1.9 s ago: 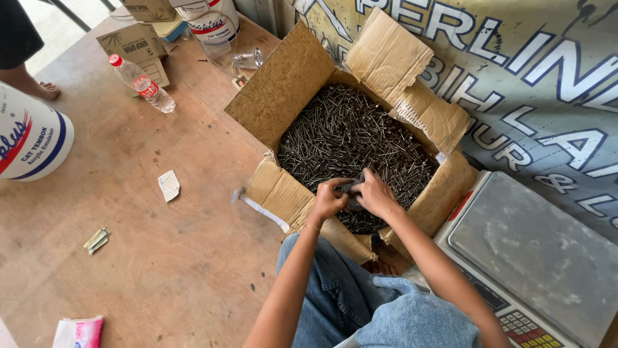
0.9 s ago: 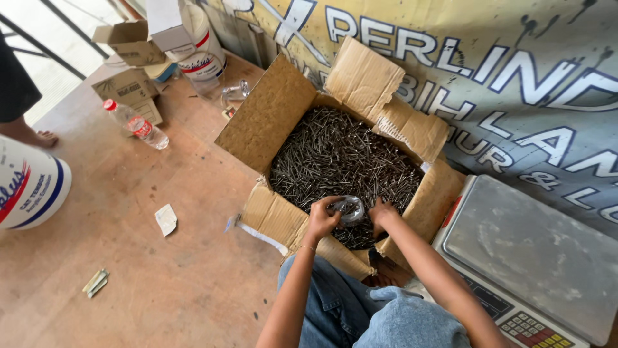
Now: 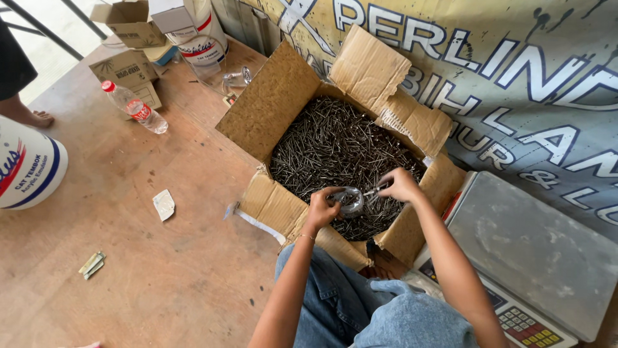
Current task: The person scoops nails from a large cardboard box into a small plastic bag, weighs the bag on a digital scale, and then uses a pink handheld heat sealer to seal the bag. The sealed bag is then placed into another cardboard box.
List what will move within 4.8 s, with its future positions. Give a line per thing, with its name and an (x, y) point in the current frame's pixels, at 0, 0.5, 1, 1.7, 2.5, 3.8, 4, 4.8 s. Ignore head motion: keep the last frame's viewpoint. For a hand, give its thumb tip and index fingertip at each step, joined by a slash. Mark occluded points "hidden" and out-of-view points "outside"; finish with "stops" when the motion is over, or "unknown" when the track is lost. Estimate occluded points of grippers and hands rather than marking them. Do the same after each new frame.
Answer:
small clear plastic bag of nails: (350, 202) (349, 204) (349, 203) (348, 202) (374, 195) (524, 234) (523, 236) (526, 239)
handful of dark nails: (378, 189) (349, 191) (349, 193) hidden hidden hidden hidden hidden
left hand: (337, 203)/(345, 188) (336, 202)/(343, 188) (337, 200)/(344, 186) (338, 200)/(344, 188) (362, 191)/(373, 182) (518, 221)/(539, 217) (521, 221)/(531, 205) (492, 220)/(498, 197)
right hand: (378, 196)/(379, 186) (353, 194)/(352, 184) (358, 196)/(351, 187) (360, 206)/(365, 209) (385, 195)/(387, 186) (540, 234)/(553, 227) (546, 236)/(566, 225) (522, 219)/(536, 207)

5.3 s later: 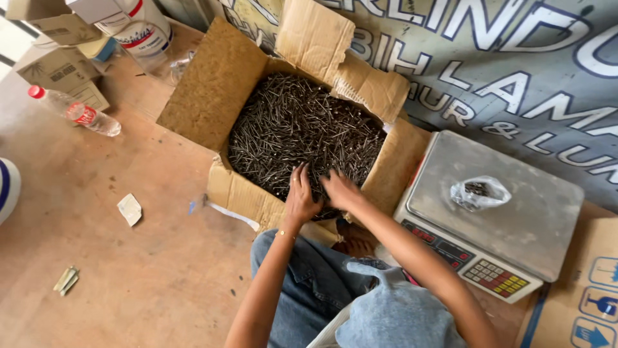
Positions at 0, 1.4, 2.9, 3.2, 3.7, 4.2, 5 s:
handful of dark nails: hidden hidden (502, 169) (516, 184) (484, 175) (482, 172) hidden
left hand: (323, 198)/(308, 165) (314, 190)/(304, 167) (446, 182)/(452, 173) (476, 178)/(473, 173) (466, 182)/(472, 167) (473, 171)/(478, 158) (470, 177)/(478, 167)
right hand: (328, 200)/(321, 182) (327, 199)/(326, 202) (495, 179)/(507, 160) (516, 190)/(529, 173) (487, 184)/(485, 178) (494, 168)/(497, 170) (484, 187)/(487, 178)

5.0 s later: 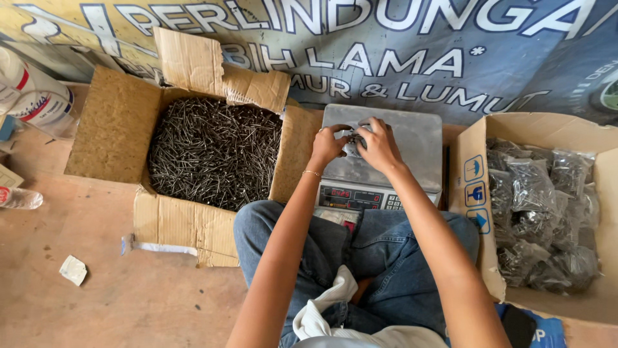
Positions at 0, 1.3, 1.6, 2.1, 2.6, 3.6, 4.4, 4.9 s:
handful of dark nails: hidden hidden hidden (254, 182) (251, 169) (354, 135) hidden hidden
left hand: (346, 138)/(351, 128) (233, 185)/(204, 169) (231, 185)/(204, 168) (227, 186)/(203, 170) (221, 187)/(204, 173) (341, 143)/(339, 136) (340, 137)/(334, 129) (265, 143)/(262, 133)
right hand: (358, 142)/(357, 135) (246, 195)/(236, 179) (247, 199)/(237, 183) (254, 188)/(251, 184) (246, 175)/(245, 167) (353, 138)/(353, 128) (366, 125)/(367, 119) (319, 138)/(319, 132)

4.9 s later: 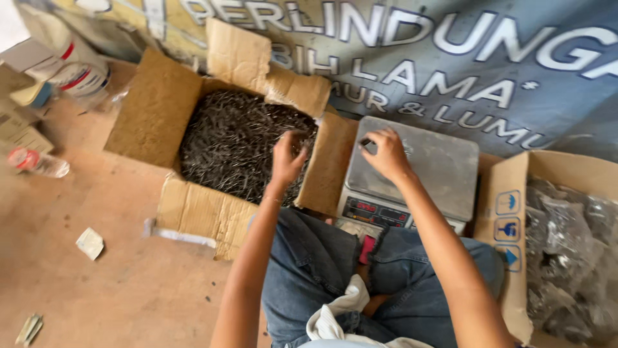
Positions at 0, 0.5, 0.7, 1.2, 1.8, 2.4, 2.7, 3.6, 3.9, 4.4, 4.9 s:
handful of dark nails: hidden hidden hidden (275, 188) (328, 152) (398, 144) (394, 147) hidden hidden hidden hidden
left hand: (307, 144)/(305, 133) (252, 178)/(245, 171) (255, 179)/(247, 170) (256, 177)/(248, 169) (257, 177)/(249, 169) (384, 151)/(378, 143) (383, 152)/(388, 138) (380, 153)/(387, 136) (383, 153)/(390, 146) stops
right hand: (360, 147)/(362, 141) (274, 194)/(274, 177) (270, 203)/(269, 178) (276, 198)/(273, 187) (325, 158)/(327, 146) (398, 149)/(399, 138) (403, 152)/(397, 144) (406, 160)/(403, 156) (404, 147)/(405, 142) (409, 154)/(401, 150) (406, 146)/(412, 138)

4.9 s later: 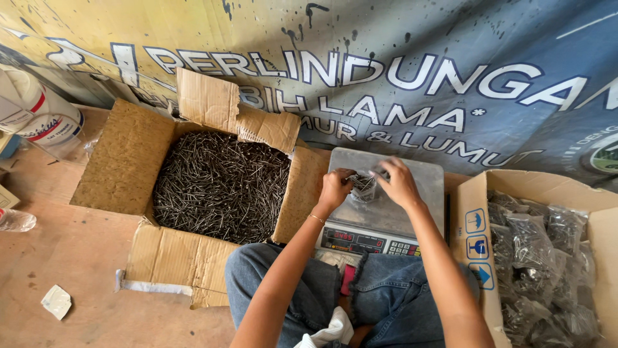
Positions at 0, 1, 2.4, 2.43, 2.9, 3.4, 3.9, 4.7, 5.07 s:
handful of dark nails: hidden hidden hidden hidden hidden (254, 224) (277, 200) (374, 181) (371, 181)
left hand: (352, 181)/(356, 172) (357, 177)/(363, 168) (244, 188)/(231, 175) (242, 195)/(227, 181) (233, 216)/(224, 206) (231, 216)/(222, 208) (232, 216)/(224, 209) (360, 183)/(364, 172) (355, 184)/(361, 174)
right hand: (371, 175)/(376, 167) (379, 178)/(385, 180) (303, 180)/(306, 172) (294, 186)/(295, 178) (254, 244)/(242, 221) (256, 230)/(253, 225) (275, 210)/(271, 202) (377, 186)/(374, 182) (381, 183)/(374, 176)

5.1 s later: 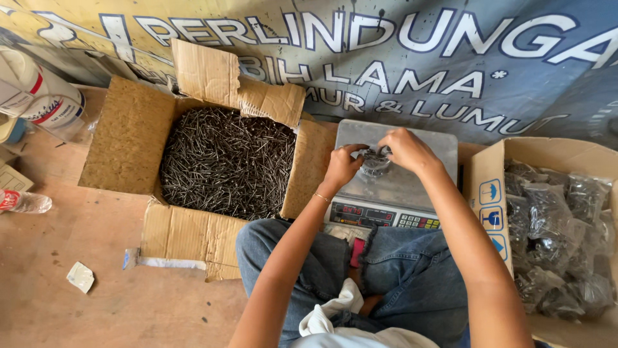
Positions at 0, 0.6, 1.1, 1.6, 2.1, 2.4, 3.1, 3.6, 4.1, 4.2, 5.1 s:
small clear plastic bag of nails: (375, 163) (370, 166) (370, 166) (370, 166) (370, 166) (370, 166) (370, 166) (380, 166) (408, 179) (412, 174) (403, 170)
left hand: (362, 157)/(368, 147) (357, 153)/(359, 143) (352, 156)/(351, 147) (359, 158)/(354, 143) (357, 161)/(354, 144) (348, 172)/(346, 153) (357, 164)/(351, 149) (364, 152)/(362, 147) (378, 142)/(389, 139) (380, 138)/(389, 132) (378, 147)/(386, 143)
right hand: (389, 156)/(381, 148) (390, 150)/(390, 142) (387, 154)/(389, 146) (372, 153)/(373, 148) (371, 153)/(371, 147) (314, 141)/(314, 131) (373, 148)/(378, 139) (387, 155)/(390, 150) (425, 155)/(422, 147) (427, 149)/(426, 140) (418, 151)/(418, 140)

